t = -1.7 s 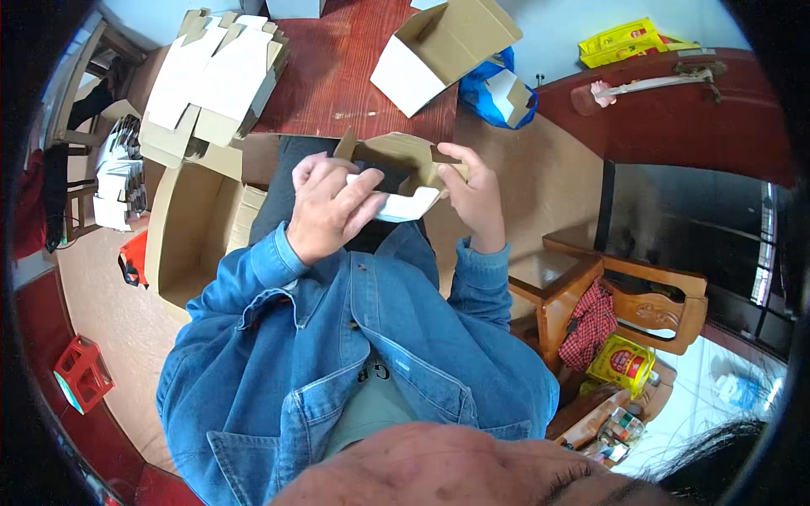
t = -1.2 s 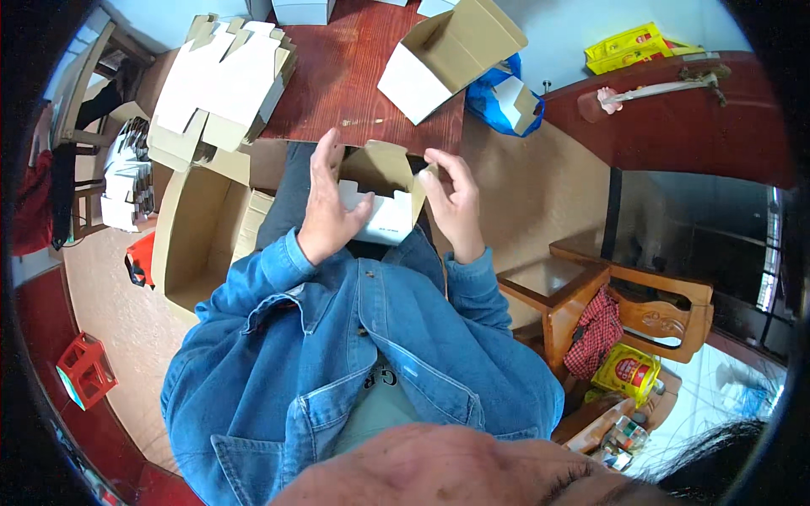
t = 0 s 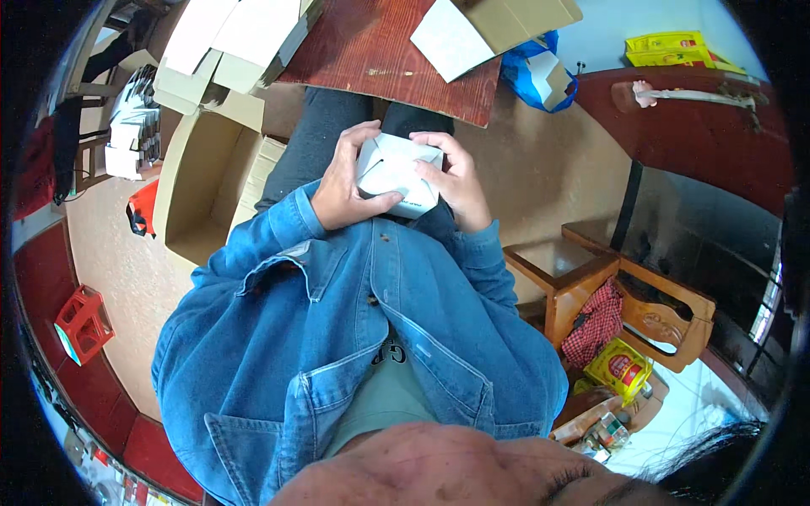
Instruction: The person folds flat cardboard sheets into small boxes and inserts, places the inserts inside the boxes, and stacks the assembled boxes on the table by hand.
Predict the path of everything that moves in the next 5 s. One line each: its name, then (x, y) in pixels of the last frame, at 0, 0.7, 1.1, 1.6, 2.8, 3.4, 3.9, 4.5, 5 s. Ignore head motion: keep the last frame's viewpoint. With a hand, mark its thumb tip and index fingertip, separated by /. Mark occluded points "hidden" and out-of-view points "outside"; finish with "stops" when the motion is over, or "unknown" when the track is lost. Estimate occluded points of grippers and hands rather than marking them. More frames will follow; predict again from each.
small white cardboard box: (399, 173) (404, 174) (420, 150) (411, 161) (470, 140) outside outside (498, 6) (498, 6)
left hand: (398, 196)/(381, 132) (400, 200)/(387, 128) (391, 200)/(377, 119) (385, 146)/(389, 141) (412, 114)/(413, 103) outside outside (400, 31)/(398, 5) (205, 56)/(181, 36)
right hand: (419, 167)/(420, 140) (418, 191)/(418, 145) (461, 153)/(457, 132) (456, 152)/(454, 150) (468, 187)/(472, 187) (516, 23)/(528, 21) (489, 19)/(501, 15) (480, 51)/(484, 4) (395, 190)/(391, 180)

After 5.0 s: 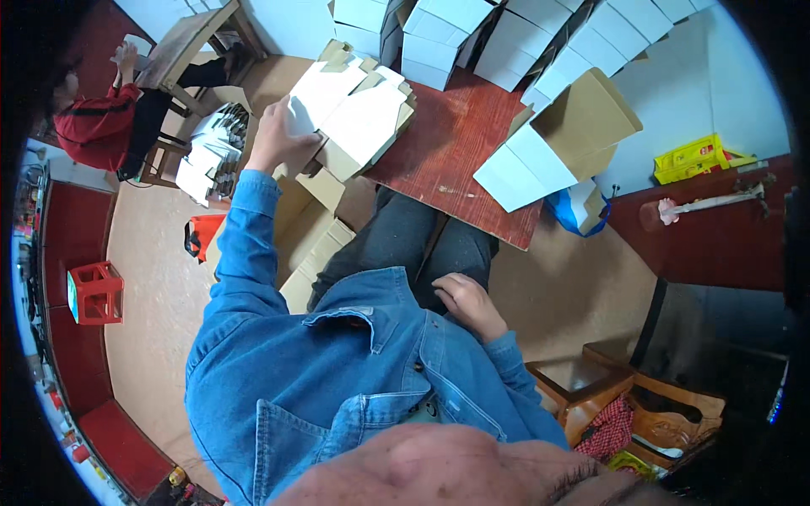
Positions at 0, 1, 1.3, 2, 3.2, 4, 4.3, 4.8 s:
small white cardboard box: (332, 111) (431, 288) (475, 268) (493, 259) (468, 278) (466, 285) (470, 280) (494, 262)
left hand: (305, 128)/(289, 99) (412, 252)/(426, 244) (390, 199)/(394, 191) (462, 291)/(482, 266) (450, 308)/(465, 266) (443, 310)/(468, 246) (445, 308)/(460, 235) (439, 305)/(466, 239)
right hand: (442, 294)/(440, 284) (492, 273)/(489, 250) (513, 272)/(506, 269) (539, 258)/(529, 254) (490, 269)/(494, 246) (470, 292)/(481, 258) (472, 310)/(485, 259) (536, 264)/(523, 255)

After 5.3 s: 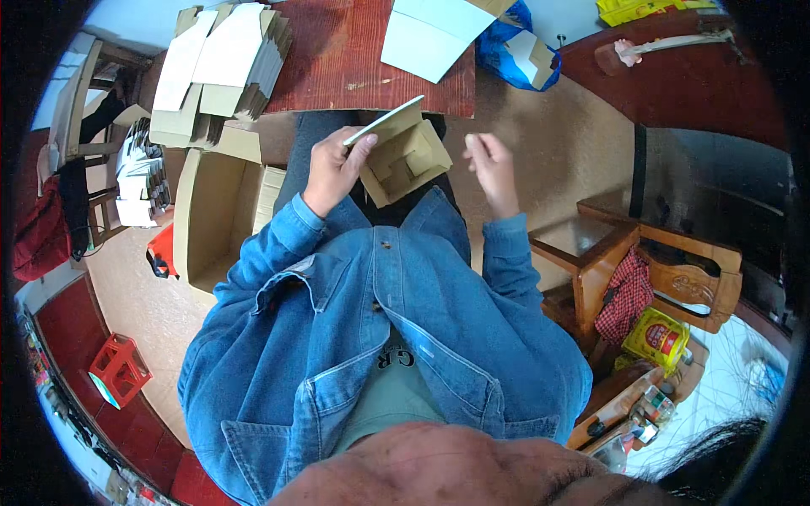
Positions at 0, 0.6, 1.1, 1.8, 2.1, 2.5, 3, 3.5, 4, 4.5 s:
small white cardboard box: (401, 154) (411, 154) (428, 143) outside outside outside outside outside outside outside
left hand: (375, 144)/(375, 140) (385, 141)/(386, 139) (375, 119)/(370, 115) outside outside outside outside (195, 488)/(201, 473) (183, 445)/(175, 419) (282, 176)/(266, 161)
right hand: (470, 142)/(463, 149) (399, 159)/(404, 158) (437, 191)/(437, 183) outside outside outside outside outside outside (378, 116)/(365, 97)

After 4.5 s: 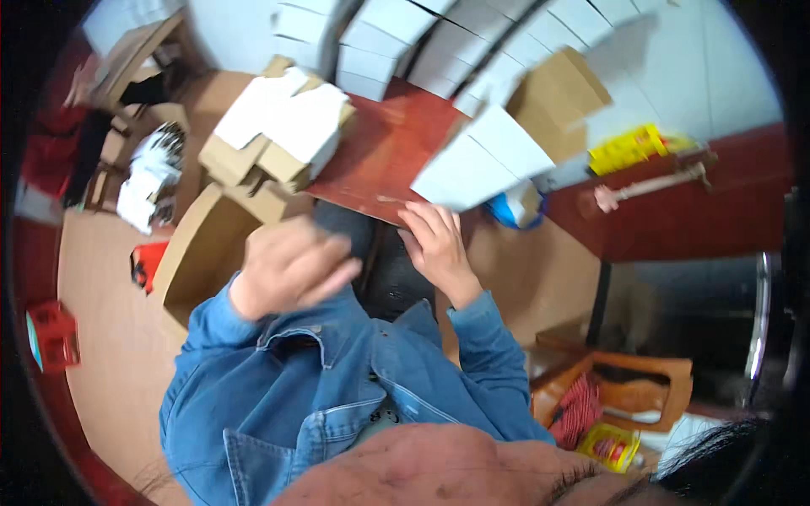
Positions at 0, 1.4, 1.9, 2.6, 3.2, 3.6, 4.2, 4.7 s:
small white cardboard box: (276, 120) (381, 297) (429, 274) (423, 278) (415, 283) stops
left hand: (351, 260)/(344, 244) (367, 268)/(376, 256) (415, 305)/(431, 289) (409, 312)/(414, 284) (411, 314)/(423, 279) (411, 315)/(431, 259) (409, 317)/(434, 265) (400, 307)/(409, 260)
right hand: (407, 233)/(404, 215) (441, 289)/(435, 266) (458, 277)/(451, 275) (461, 271)/(453, 261) (439, 281)/(439, 260) (442, 281)/(445, 261) (432, 279)/(434, 262) (436, 275)/(434, 262)

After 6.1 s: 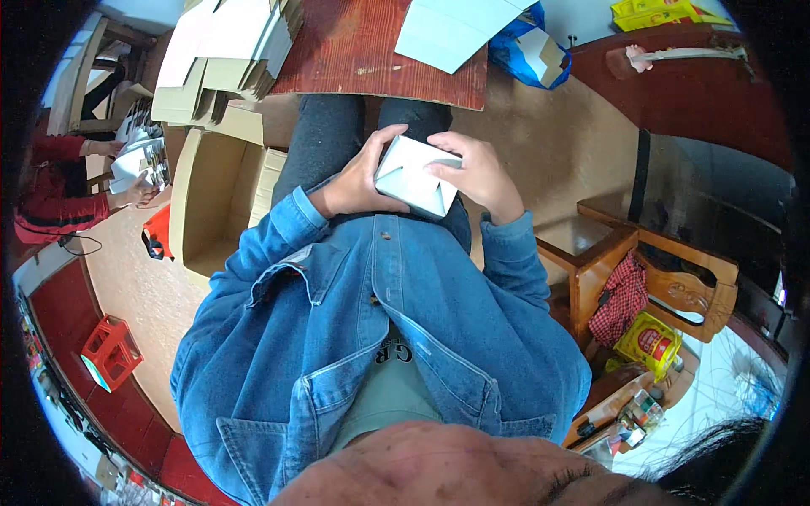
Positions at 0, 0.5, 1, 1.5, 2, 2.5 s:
small white cardboard box: (418, 176) (420, 172) (421, 159) (430, 163) (430, 141) (437, 143)
left hand: (404, 207)/(404, 125) (411, 205)/(410, 124) (409, 199)/(400, 110) (394, 196)/(432, 144) (397, 127)/(392, 124) (411, 136)/(396, 138)
right hand: (435, 170)/(437, 144) (427, 175)/(434, 142) (438, 174)/(441, 129) (477, 131)/(453, 130) (481, 137)/(480, 131) (404, 146)/(394, 143)

